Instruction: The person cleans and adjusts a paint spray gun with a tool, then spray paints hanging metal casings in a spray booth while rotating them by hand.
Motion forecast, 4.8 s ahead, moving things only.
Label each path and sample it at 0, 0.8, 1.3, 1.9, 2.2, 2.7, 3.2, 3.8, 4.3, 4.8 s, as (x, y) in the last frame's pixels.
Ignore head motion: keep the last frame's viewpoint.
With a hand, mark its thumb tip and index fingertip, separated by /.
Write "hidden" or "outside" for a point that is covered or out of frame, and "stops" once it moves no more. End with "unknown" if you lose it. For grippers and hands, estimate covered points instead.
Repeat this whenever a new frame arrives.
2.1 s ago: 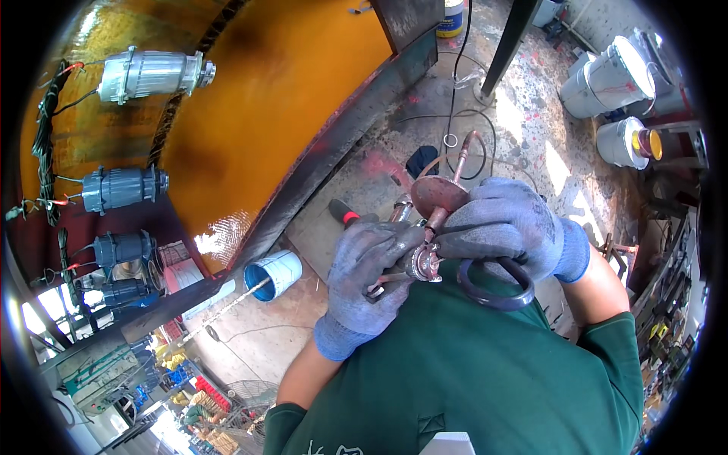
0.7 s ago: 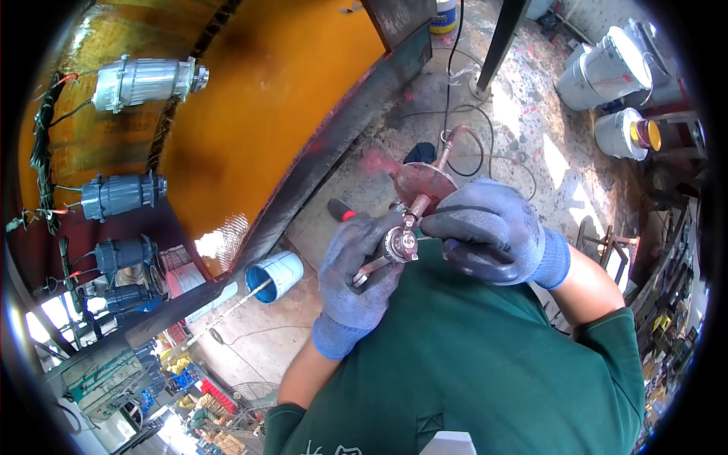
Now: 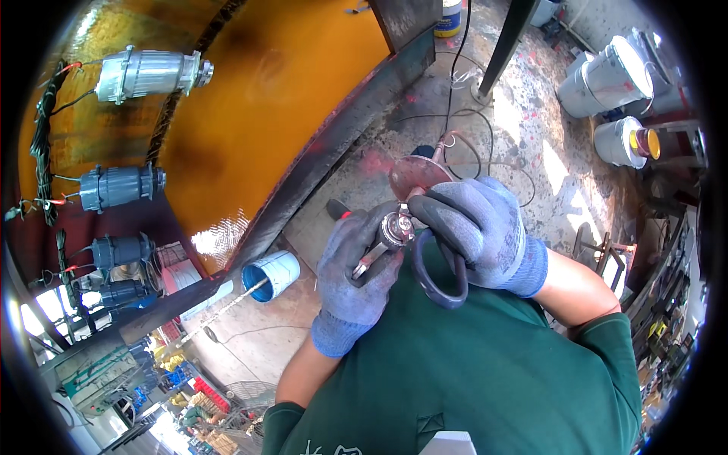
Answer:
metal paint spray gun: (399, 218) (397, 225) (393, 220) (395, 227) (400, 227) (393, 220) (401, 221) (403, 226) (398, 205) (310, 218)
black-handled scissors: (439, 259) (464, 230) (457, 264) (453, 242) (457, 241) (467, 239) (467, 257) (471, 268) (476, 219) (464, 3)
left hand: (401, 255)/(387, 214) (393, 259)/(391, 217) (396, 255)/(390, 213) (390, 265)/(396, 223) (394, 261)/(400, 222) (391, 262)/(388, 213) (397, 255)/(399, 219) (397, 267)/(400, 224) (396, 240)/(390, 196) (318, 231)/(304, 209)
right hand: (438, 238)/(415, 202) (456, 254)/(430, 233) (446, 256)/(438, 233) (441, 270)/(450, 257) (446, 264)/(460, 250) (461, 254)/(437, 235) (463, 265)/(447, 237) (464, 271)/(465, 247) (453, 216)/(455, 200) (455, 17)/(447, 5)

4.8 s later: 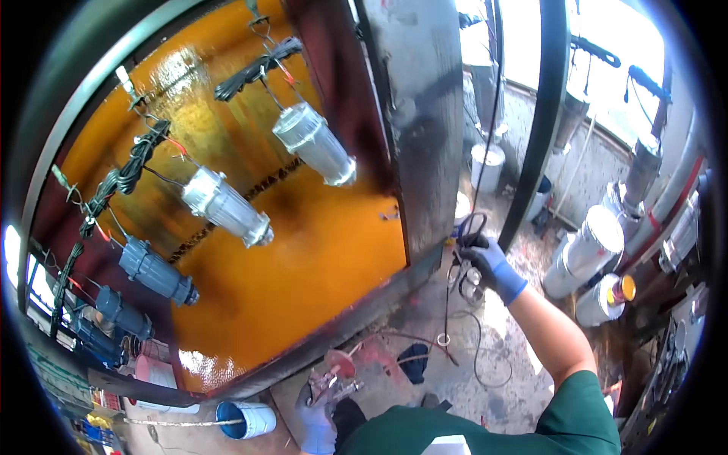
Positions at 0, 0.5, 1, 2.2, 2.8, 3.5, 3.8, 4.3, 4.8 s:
metal paint spray gun: (326, 383) (304, 390) (315, 381) (324, 330) (277, 319) (324, 327) (339, 331) (332, 328) (317, 322)
black-handled scissors: (466, 239) (404, 128) (410, 147) hidden hidden hidden hidden hidden hidden
left hand: (332, 394)/(323, 376) (317, 388)/(304, 369) (316, 386)/(294, 370) (290, 371)/(293, 364) outside (267, 452)/(260, 445) (266, 435)/(268, 435) (263, 447)/(266, 447) outside
right hand: (459, 252)/(455, 242) (399, 134)/(397, 135) (428, 238)/(424, 233) (322, 336)/(315, 322) (268, 325)/(276, 323) (315, 331)/(322, 312) (329, 336)/(333, 336) (321, 329)/(326, 326) (310, 325)/(316, 328)

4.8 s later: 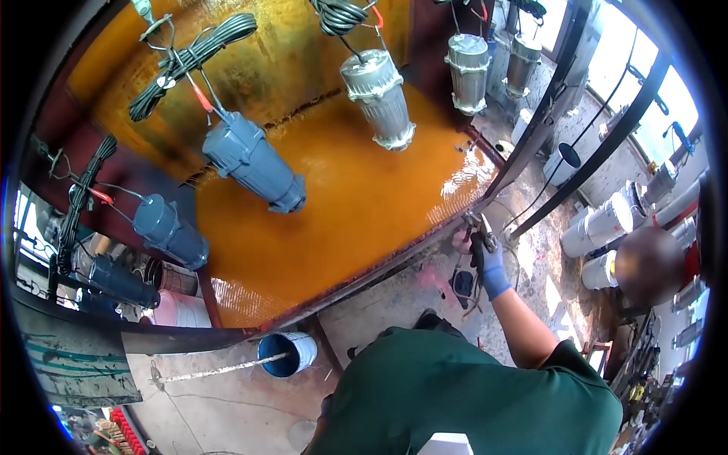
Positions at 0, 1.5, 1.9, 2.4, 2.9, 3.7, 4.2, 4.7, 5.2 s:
metal paint spray gun: (479, 231) (487, 229) (475, 237) (467, 242) (454, 236) (473, 240) (474, 227) (477, 227) (487, 218)
left hand: (342, 395)/(342, 395) (341, 382)/(340, 385) (338, 383)/(337, 384) (338, 381)/(340, 379) (337, 390)/(339, 391) (329, 365)/(326, 363) (327, 333)/(324, 337) (326, 220)/(320, 206) (358, 21)/(349, 4)
right hand: (474, 233)/(472, 237) (480, 231)/(480, 232) (468, 243)/(467, 241) (460, 244)/(459, 247) (445, 244)/(446, 241) (463, 245)/(465, 244) (466, 232)/(467, 227) (469, 230)/(472, 223) (479, 221)/(480, 220)

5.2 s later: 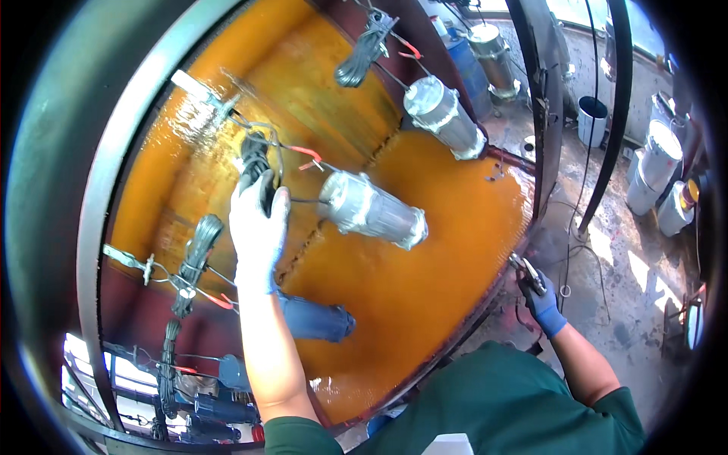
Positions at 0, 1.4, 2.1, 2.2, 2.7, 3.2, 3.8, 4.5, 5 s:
metal paint spray gun: (527, 273) (527, 266) (502, 284) (485, 313) (497, 275) (485, 273) (492, 255) (517, 252) (523, 259)
silver ribbed pump casing with coiled cable: (372, 210) (375, 204) (363, 221) (357, 226) (366, 224) (375, 206) (362, 210) (378, 209) (374, 202)
left hand: (281, 194)/(265, 176) (257, 167)/(253, 171) (343, 98)/(333, 67) (349, 91)/(335, 64) (341, 99)/(327, 80) (260, 200)/(250, 175) (211, 220)/(194, 208) (230, 209)/(226, 200) (237, 206)/(233, 195)
right hand: (518, 282)/(521, 277) (520, 291)/(525, 281) (501, 303)/(506, 296) (493, 315)/(497, 306) (494, 295)/(501, 288) (484, 289)/(490, 281) (488, 277)/(497, 269) (511, 270)/(516, 264) (519, 276)/(522, 270)

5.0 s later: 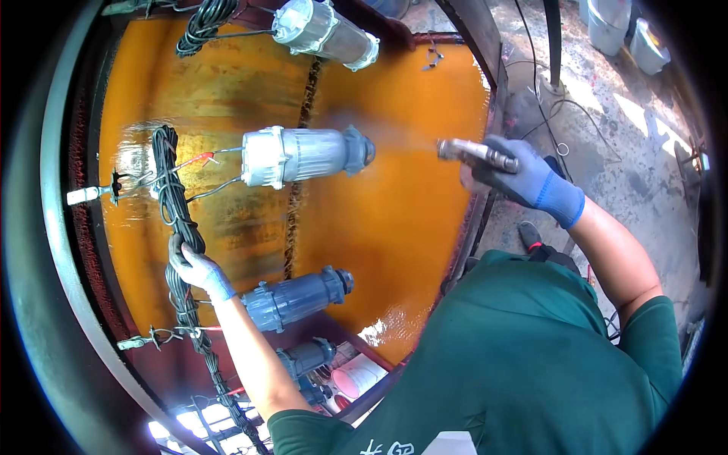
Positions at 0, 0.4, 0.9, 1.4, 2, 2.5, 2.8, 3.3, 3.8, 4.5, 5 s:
metal paint spray gun: (475, 155) (467, 186) (447, 182) (453, 223) (466, 206) (476, 174) (471, 175) (445, 211) (464, 186) (476, 178) (463, 182)
silver ribbed pump casing with coiled cable: (306, 156) (306, 158) (308, 158) (304, 157) (306, 159) (307, 162) (308, 168) (310, 172) (308, 167) (310, 178) (300, 190)
left hand: (182, 244)/(175, 236) (183, 244)/(178, 236) (183, 246)/(178, 238) (184, 242)/(178, 236) (183, 241)/(175, 237) (180, 239)/(172, 234) (178, 231)/(171, 227) (176, 225)/(176, 217) (174, 220)/(175, 211) (164, 209)/(150, 206) (167, 118)/(163, 110)
right hand: (477, 178)/(480, 167) (472, 200)/(476, 188) (450, 214)/(448, 193) (460, 224)/(459, 206) (469, 218)/(474, 207) (474, 201)/(479, 194) (467, 210)/(476, 202) (452, 225)/(455, 209) (466, 206)/(469, 199) (473, 203)/(475, 194) (459, 209)/(461, 203)

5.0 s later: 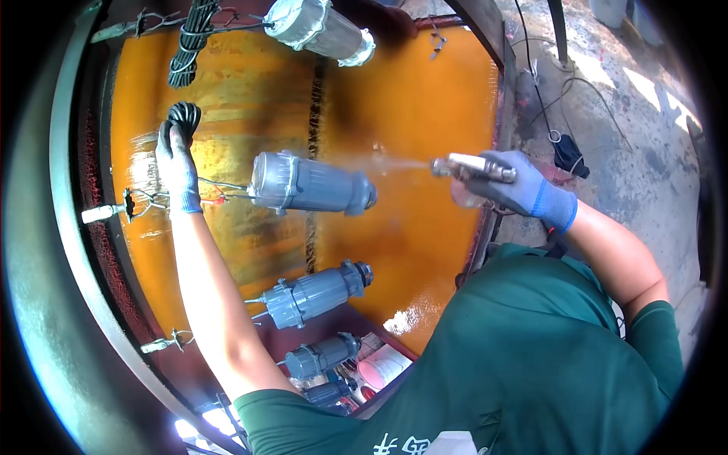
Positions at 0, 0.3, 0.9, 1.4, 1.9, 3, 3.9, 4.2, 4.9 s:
metal paint spray gun: (472, 168) (471, 163) (463, 159) (454, 184) (466, 162) (461, 168) (465, 164) (457, 169) (465, 189)
silver ribbed pump casing with coiled cable: (312, 185) (313, 177) (315, 173) (309, 181) (307, 174) (303, 179) (304, 170) (303, 170) (309, 166)
left hand: (173, 129)/(169, 121) (178, 131)/(167, 121) (181, 142)/(166, 128) (180, 166)/(165, 149) (182, 198)/(163, 185) (181, 253)/(174, 245) (187, 276)/(179, 262) (185, 279)/(176, 269) (187, 245)/(173, 238)
right hand: (470, 196)/(472, 191) (467, 193)/(470, 188) (460, 185)/(461, 180) (456, 196)/(455, 187) (462, 180)/(464, 175) (460, 199)/(461, 191) (468, 189)/(468, 183) (458, 195)/(459, 184) (471, 208)/(469, 198)

